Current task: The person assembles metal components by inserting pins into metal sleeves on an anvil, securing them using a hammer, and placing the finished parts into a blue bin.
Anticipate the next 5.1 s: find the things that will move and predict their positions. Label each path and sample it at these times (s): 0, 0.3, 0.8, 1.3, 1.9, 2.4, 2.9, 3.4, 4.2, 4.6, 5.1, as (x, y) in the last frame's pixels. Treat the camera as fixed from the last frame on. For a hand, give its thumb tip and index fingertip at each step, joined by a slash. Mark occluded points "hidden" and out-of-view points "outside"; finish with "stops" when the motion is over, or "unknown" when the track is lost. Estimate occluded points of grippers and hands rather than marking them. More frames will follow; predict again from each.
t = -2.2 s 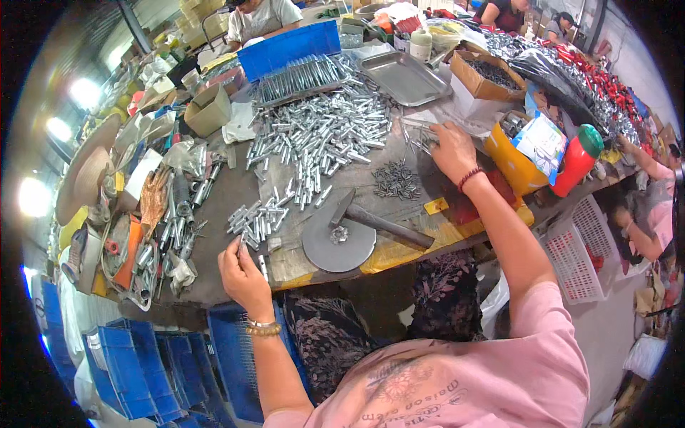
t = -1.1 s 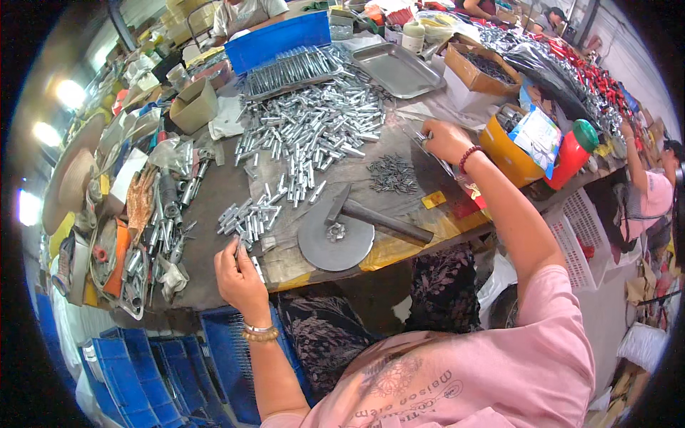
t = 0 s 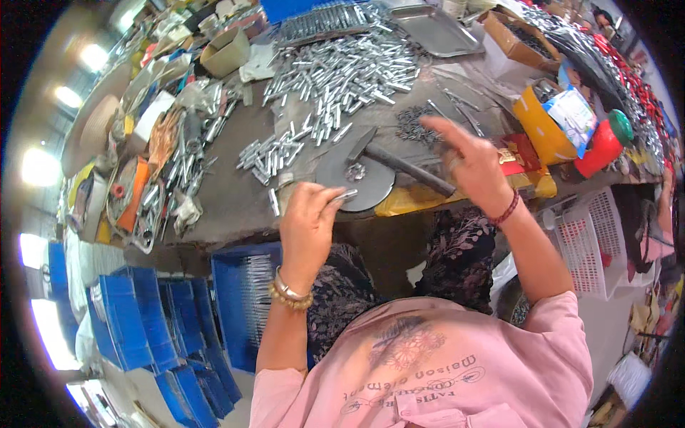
dark hammer: (394, 162) (394, 162) (394, 162) (394, 162) (394, 162) (394, 162) (394, 162) (394, 162) (376, 175) (372, 180) (369, 188)
thin metal rod: hidden hidden (362, 196) (359, 196) (374, 191) (377, 189) hidden hidden (377, 193) (374, 193) (369, 191)
right hand: (449, 150)/(424, 118) (389, 200)/(371, 184) (386, 196)/(374, 191) (378, 194)/(371, 193) (447, 145)/(443, 136) (433, 143)/(427, 136) (371, 190)/(357, 184) (368, 194)/(355, 187) (418, 192)/(386, 166) (411, 204)/(382, 179) (411, 211)/(379, 186)

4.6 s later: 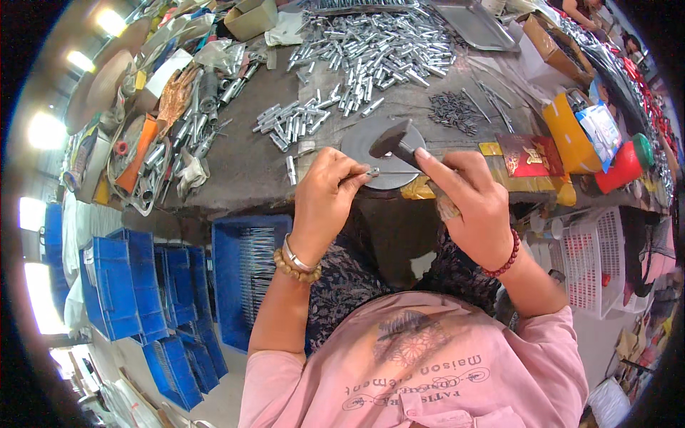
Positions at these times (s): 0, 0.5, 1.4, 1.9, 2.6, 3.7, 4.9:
dark hammer: (409, 156) (404, 164) (415, 130) (415, 130) (415, 130) hidden (420, 135)
left hand: (362, 180)/(360, 174) (363, 180)/(360, 174) (365, 179)/(362, 171) (363, 180)/(362, 171) (364, 183)/(363, 172) (375, 172)/(371, 171) (365, 178)/(362, 171)
right hand: (441, 189)/(417, 157) (439, 196)/(413, 164) (419, 175)/(405, 165) (414, 178)/(403, 170) (430, 123)/(417, 114) (392, 159)/(367, 137) (447, 155)/(432, 121)

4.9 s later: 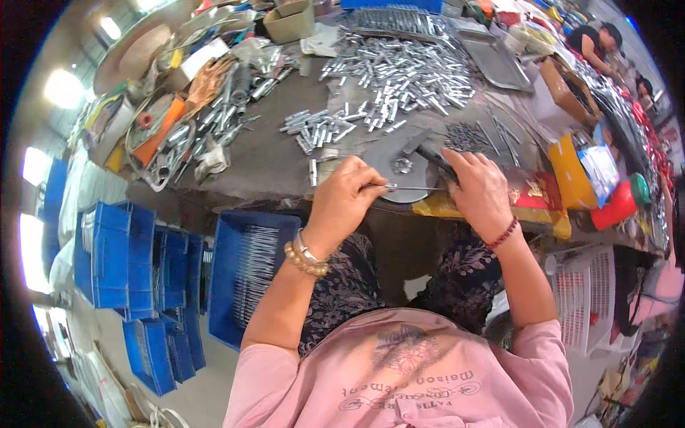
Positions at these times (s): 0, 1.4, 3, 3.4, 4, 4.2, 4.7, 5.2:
dark hammer: (437, 159) (423, 167) stops
silver metal sleeve: (389, 187) (387, 187) (235, 337) hidden hidden hidden hidden hidden
silver metal sleeve: (314, 172) (314, 172) (314, 172) (314, 172) (314, 172) (313, 165) (388, 190) (386, 187)
thin metal rod: (420, 188) (404, 214) hidden hidden hidden hidden hidden hidden
left hand: (381, 192)/(379, 185) (374, 198)/(366, 171) (221, 345)/(220, 344) (242, 330)/(235, 328) (306, 178)/(293, 150) (307, 175)/(298, 148) (378, 195)/(379, 187) (377, 190)/(376, 183)
right hand: (458, 181)/(449, 148) (413, 241)/(409, 221) (411, 194)/(402, 166) (420, 202)/(411, 171) (428, 209)/(424, 180) (489, 167)/(491, 147) (486, 142)/(487, 134) (430, 206)/(425, 191)

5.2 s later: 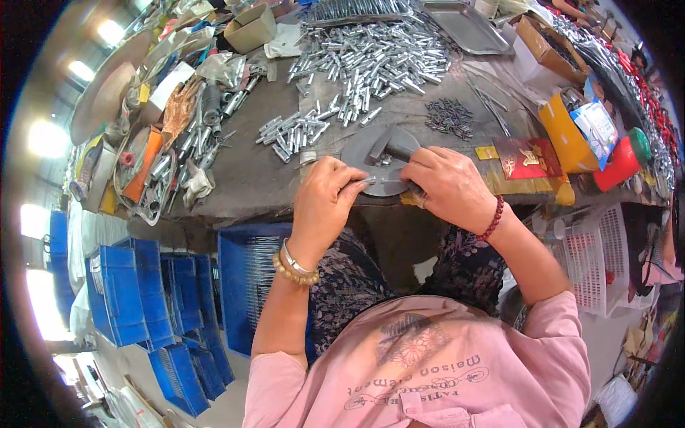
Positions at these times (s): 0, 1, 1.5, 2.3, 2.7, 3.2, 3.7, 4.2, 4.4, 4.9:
dark hammer: (400, 151) (400, 151) (400, 151) (400, 151) (400, 151) (400, 151) (400, 151) (400, 151) (400, 151) (417, 153)
thin metal rod: (390, 181) (395, 182) (405, 179) hidden hidden hidden (408, 176) (400, 182) (408, 175) (404, 179)
right hand: (418, 192)/(410, 178) (431, 177)/(421, 164) (474, 142)/(468, 132) (385, 176)/(362, 154) (393, 178)/(374, 146) (379, 187)/(354, 165) unknown

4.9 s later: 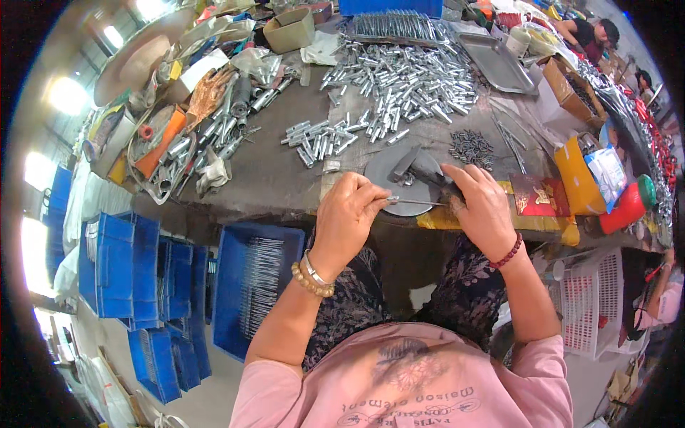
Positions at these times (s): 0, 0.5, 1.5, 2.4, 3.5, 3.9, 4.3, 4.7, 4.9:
dark hammer: (437, 179) (422, 206) (435, 179) stops
silver metal sleeve: (391, 200) (387, 199) (381, 204) (363, 207) hidden hidden hidden hidden hidden
thin metal rod: (421, 202) (415, 210) (403, 225) (382, 248) hidden hidden hidden hidden hidden
left hand: (383, 203)/(381, 195) (381, 202)/(381, 194) (373, 205)/(372, 173) (371, 226)/(351, 200) (265, 335)/(262, 338) (244, 329)/(240, 330) (259, 183)/(256, 167) (333, 140)/(342, 132) (340, 143)/(340, 133)
right hand: (457, 198)/(449, 163) (453, 229)/(434, 200) (418, 240)/(413, 224) (418, 251)/(404, 227) (418, 212)/(411, 181) (398, 224)/(391, 198) (397, 227)/(391, 194) (397, 233)/(392, 203) (480, 183)/(481, 153)

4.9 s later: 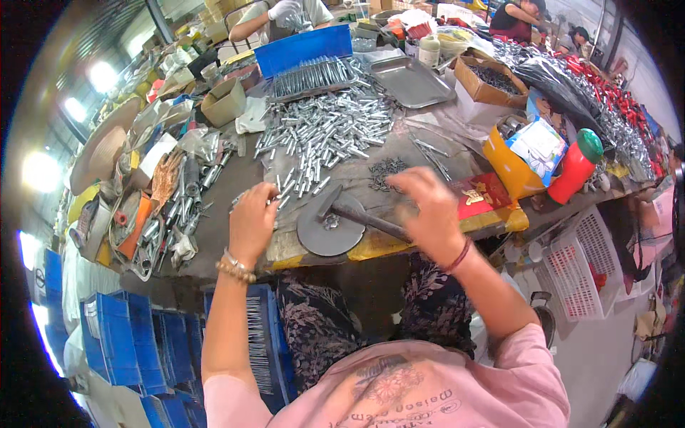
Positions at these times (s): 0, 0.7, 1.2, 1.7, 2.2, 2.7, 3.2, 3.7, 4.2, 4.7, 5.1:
thin metal rod: hidden (437, 168) (393, 197) (334, 237) (333, 239) (328, 243) (345, 238) stops
left hand: (277, 203)/(274, 195) (309, 236)/(313, 229) (315, 244)/(313, 238) (317, 247)/(314, 240) stops
right hand: (403, 205)/(395, 179) (445, 166)/(442, 159) (422, 192)/(418, 190) (359, 237)/(348, 234) (358, 240)/(344, 237) (348, 245)/(339, 243) (426, 187)/(421, 177) (417, 184)/(418, 175) (339, 243)/(332, 233) (343, 242)/(331, 233) (375, 233)/(360, 203)

